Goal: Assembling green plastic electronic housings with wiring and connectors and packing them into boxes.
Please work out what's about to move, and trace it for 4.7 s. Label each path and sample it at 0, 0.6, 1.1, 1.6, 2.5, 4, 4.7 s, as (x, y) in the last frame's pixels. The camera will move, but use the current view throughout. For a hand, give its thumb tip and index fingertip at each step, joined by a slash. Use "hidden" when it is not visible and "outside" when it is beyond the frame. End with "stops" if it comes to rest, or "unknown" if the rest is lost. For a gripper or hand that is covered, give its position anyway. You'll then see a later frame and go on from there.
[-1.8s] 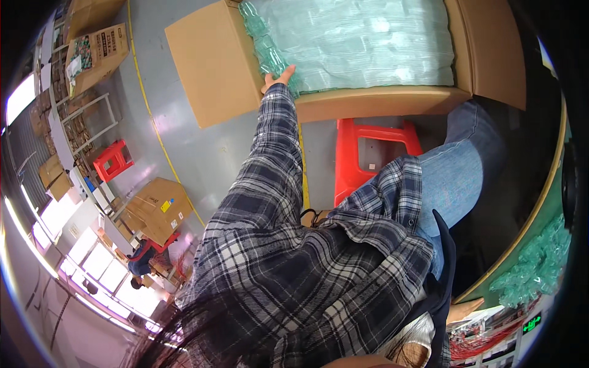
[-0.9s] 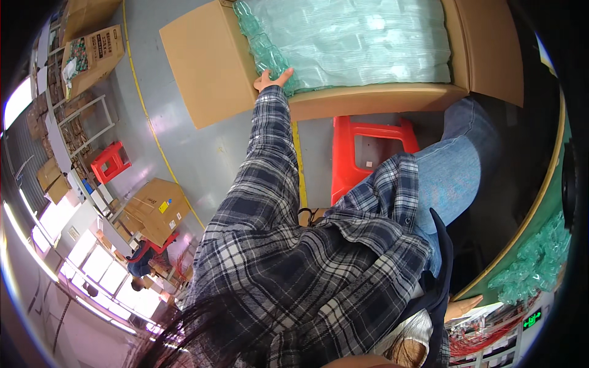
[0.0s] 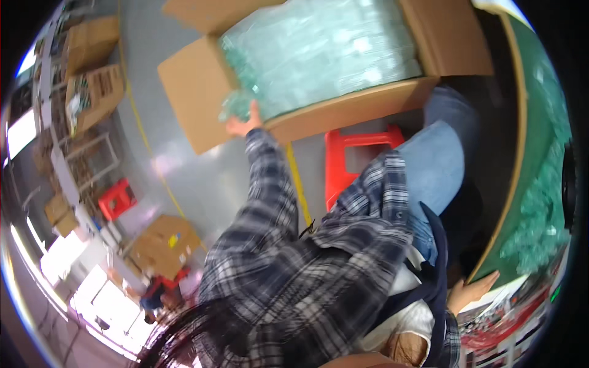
bunch of clear green plastic shells: (238, 104) hidden (526, 272) (528, 261) hidden hidden hidden
green housing with orange gears: hidden hidden hidden (542, 250) (479, 300) (482, 289) (483, 290)
small motor with red wire: hidden hidden hidden hidden (487, 316) (475, 280) (475, 279)
right hand: (467, 281)/(498, 270) (450, 260)/(482, 254) (517, 287)/(525, 286) (514, 262)/(523, 268) (485, 318)/(492, 316) (461, 291)/(460, 293) (451, 287)/(457, 289)

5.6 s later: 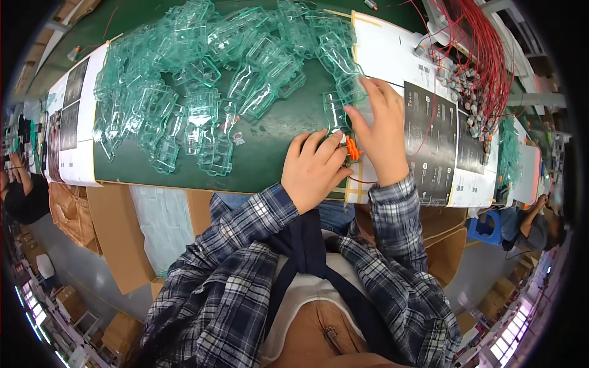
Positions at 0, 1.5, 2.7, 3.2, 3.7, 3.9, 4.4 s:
green housing with orange gears: (339, 131) (337, 133) outside outside outside outside hidden
green housing with orange gears: hidden hidden outside outside (309, 135) (328, 127) (321, 133)
small motor with red wire: hidden hidden outside outside outside (348, 99) (316, 138)
clear green plastic cover: (350, 89) (336, 128) outside outside outside outside hidden
left hand: (345, 171)/(344, 149) (337, 174)/(321, 118) outside/(173, 5) outside (304, 168)/(322, 158) (310, 164)/(337, 148) (308, 170)/(314, 150)
right hand: (353, 106)/(368, 77) (328, 163)/(346, 130) (384, 38)/(379, 23) (408, 49)/(405, 39) outside (359, 124)/(350, 84) (324, 141)/(324, 135)

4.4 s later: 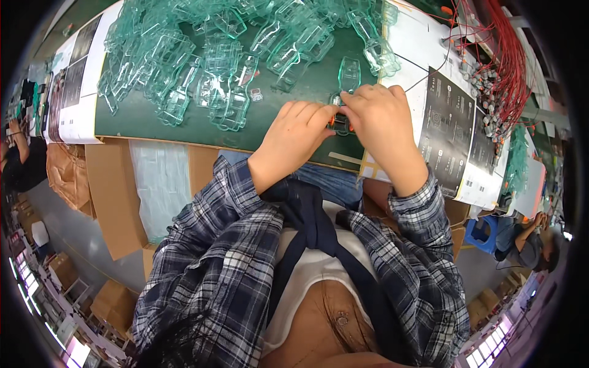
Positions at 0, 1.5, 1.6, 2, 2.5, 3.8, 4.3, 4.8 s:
green housing with orange gears: (347, 97) (349, 91) (349, 91) (348, 94) (347, 92) (350, 96) (358, 93) (363, 130)
small motor with red wire: (341, 101) (351, 99) (351, 100) (350, 101) (350, 101) (349, 104) (357, 100) hidden
clear green plastic cover: (375, 45) (375, 45) (375, 45) (375, 45) (375, 45) (348, 93) (358, 90) (368, 132)
left hand: (326, 135)/(336, 115) (339, 134)/(351, 113) (339, 135)/(351, 113) (339, 133)/(350, 113) (355, 130)/(351, 113) (345, 129)/(334, 75) (347, 138)/(350, 81) (337, 131)/(349, 100)
right hand: (347, 107)/(348, 101) (361, 128)/(369, 132) (359, 127)/(366, 131) (359, 134)/(362, 134) (359, 147)/(362, 135) (337, 129)/(360, 94) (339, 119)/(368, 97) (338, 148)/(353, 102)

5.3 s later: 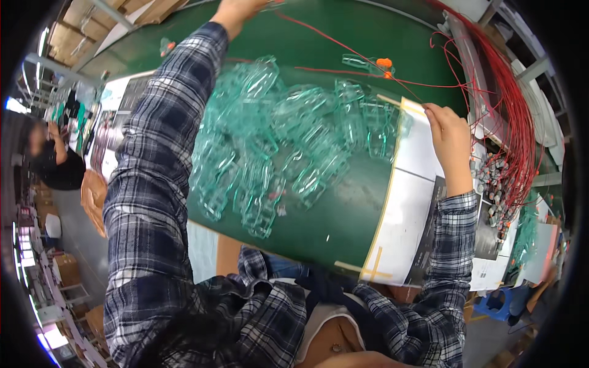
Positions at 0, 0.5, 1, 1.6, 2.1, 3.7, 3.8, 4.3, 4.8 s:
green housing with orange gears: (264, 4) (232, 37) (234, 39) (238, 46) stops
green housing with orange gears: (370, 65) (370, 65) (355, 60) (375, 245) (377, 228) (379, 220) stops
clear green plastic cover: (263, 3) (232, 34) (233, 37) (236, 45) stops
left hand: outside (242, 35)/(225, 18) (316, 50)/(331, 40) (368, 222)/(382, 218) (359, 253)/(367, 240) (363, 248)/(375, 234) (362, 248)/(375, 234) (366, 248)/(375, 234) (372, 249)/(372, 236)
right hand: (428, 114)/(426, 107) (425, 198)/(397, 159) (383, 290)/(374, 277) (449, 150)/(448, 138) (376, 239)/(381, 229) (373, 253)/(377, 249) (374, 259)/(377, 252) (377, 257)/(379, 255) (391, 249)/(393, 241)

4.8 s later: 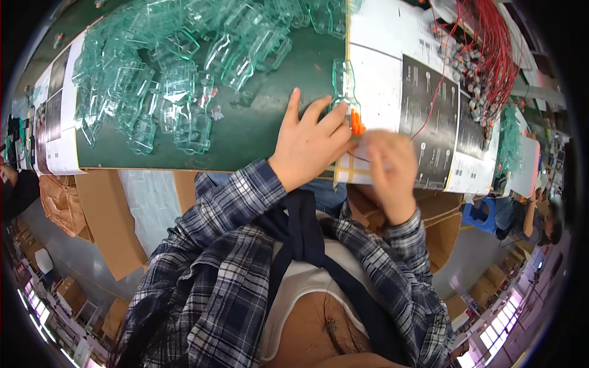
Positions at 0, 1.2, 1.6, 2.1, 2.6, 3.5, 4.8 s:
green housing with orange gears: (346, 101) (337, 104) (338, 103) (352, 134) hidden outside outside
green housing with orange gears: hidden hidden hidden outside outside outside (335, 106)
small motor with red wire: hidden hidden hidden hidden hidden (455, 69) (330, 111)
clear green plastic cover: hidden (380, 101) (338, 100) (357, 133) hidden outside outside
left hand: (344, 143)/(340, 127) (337, 147)/(332, 87) (327, 138)/(322, 82) (329, 145)/(337, 111) unknown
right hand: (369, 139)/(369, 128) (377, 133)/(395, 93) (325, 136)/(350, 105) (325, 160)/(347, 107) (395, 11)/(388, 6) (450, 74)/(458, 70) (339, 114)/(344, 113)

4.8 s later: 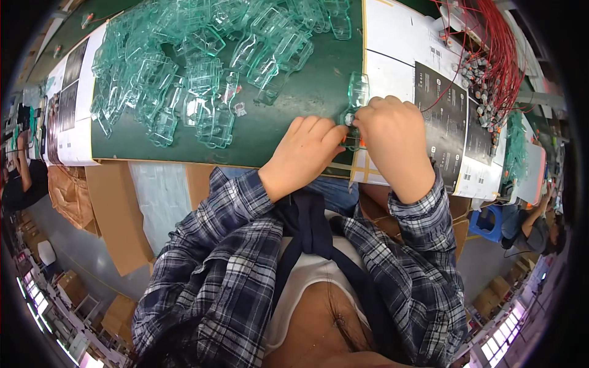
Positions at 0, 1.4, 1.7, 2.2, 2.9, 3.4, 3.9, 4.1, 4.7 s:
green housing with orange gears: (355, 112) (369, 112) (367, 111) (364, 109) (362, 112) (360, 110) (359, 112) (356, 114) (358, 107)
small motor with red wire: (351, 119) (370, 121) (368, 121) (367, 119) (361, 123) hidden hidden hidden hidden
clear green plastic cover: (339, 17) hidden hidden hidden (355, 23) (407, 95) (397, 107) (371, 118) (358, 102)
left hand: (337, 151)/(345, 133) (354, 150)/(367, 130) (354, 152)/(368, 131) (361, 154)/(367, 133) (362, 158)/(359, 137) (356, 157)/(367, 108) (357, 157)/(348, 90) (354, 154)/(341, 88) (369, 141)/(355, 105)
right hand: (360, 121)/(365, 121) (366, 159)/(369, 156) (375, 156)/(376, 154) (372, 172)/(374, 157) (373, 50)/(377, 44) (417, 88)/(423, 59) (385, 138)/(407, 106) (361, 152)/(384, 109) (343, 146)/(374, 100)

